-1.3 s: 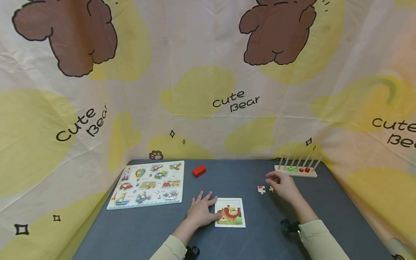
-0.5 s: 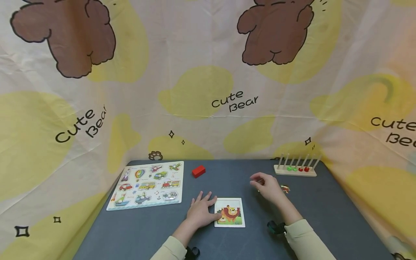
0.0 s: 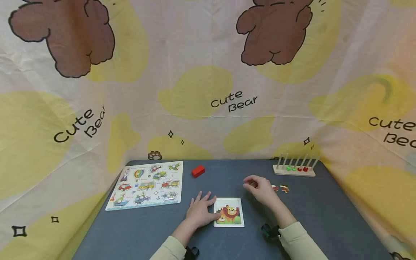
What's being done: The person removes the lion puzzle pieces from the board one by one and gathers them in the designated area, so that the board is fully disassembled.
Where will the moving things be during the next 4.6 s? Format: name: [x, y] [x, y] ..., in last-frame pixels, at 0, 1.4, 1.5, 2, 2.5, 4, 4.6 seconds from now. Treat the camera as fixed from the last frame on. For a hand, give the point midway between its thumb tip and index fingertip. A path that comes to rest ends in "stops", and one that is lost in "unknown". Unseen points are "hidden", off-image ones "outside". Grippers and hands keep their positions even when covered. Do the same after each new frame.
white, green and orange puzzle piece: [220, 212] [220, 212] [220, 212] [220, 212] hidden [221, 208] [226, 198]
right hand: [241, 184] [221, 198] [219, 200] [216, 207] [215, 212] [215, 206] [223, 196]

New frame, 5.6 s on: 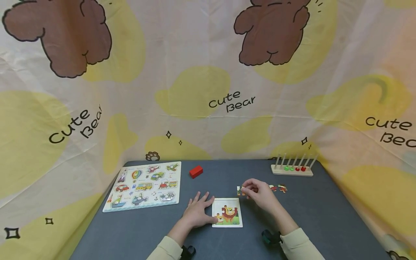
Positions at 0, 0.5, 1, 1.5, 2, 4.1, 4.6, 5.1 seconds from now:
white, green and orange puzzle piece: [242, 191] [250, 191] [255, 194] [259, 197] [260, 200] hidden [261, 200] [261, 200]
right hand: [239, 190] [247, 189] [253, 191] [258, 195] [260, 198] [238, 193] [226, 203] [222, 211]

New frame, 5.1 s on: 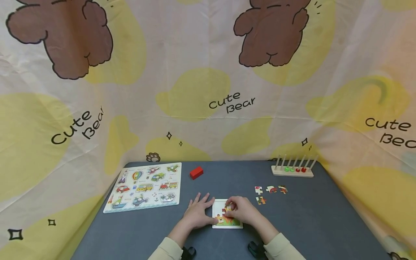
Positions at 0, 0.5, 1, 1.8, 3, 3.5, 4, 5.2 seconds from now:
red lion mane puzzle piece: [226, 213] [226, 211] [227, 209] [231, 202] [246, 197] [253, 197] [261, 195] [274, 200]
right hand: [222, 212] [222, 211] [222, 207] [228, 199] [243, 193] [250, 192] [260, 192] [273, 197]

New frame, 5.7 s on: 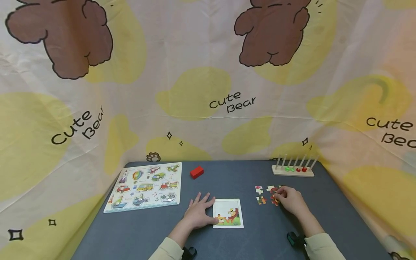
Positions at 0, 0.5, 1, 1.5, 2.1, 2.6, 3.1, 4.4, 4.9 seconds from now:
right hand: [274, 196] [269, 188] [263, 188] [254, 191] [243, 195] [235, 202] [231, 209] stops

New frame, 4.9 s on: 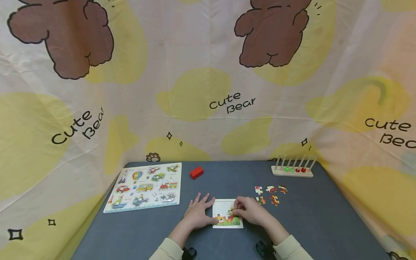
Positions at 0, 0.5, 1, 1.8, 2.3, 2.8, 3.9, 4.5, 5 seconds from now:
yellow lion face puzzle piece: [233, 212] [237, 204] [247, 197] [258, 194] [267, 193] [274, 194] [285, 200] stops
right hand: [231, 212] [236, 202] [245, 197] [258, 193] [267, 190] [274, 190] [287, 198] [287, 197] [280, 190]

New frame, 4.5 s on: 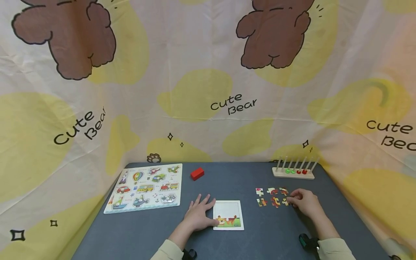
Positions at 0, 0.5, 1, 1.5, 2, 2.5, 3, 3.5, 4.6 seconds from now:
right hand: [288, 199] [281, 192] [270, 192] [258, 194] [248, 199] [239, 202] [228, 210] [219, 220] [216, 223]

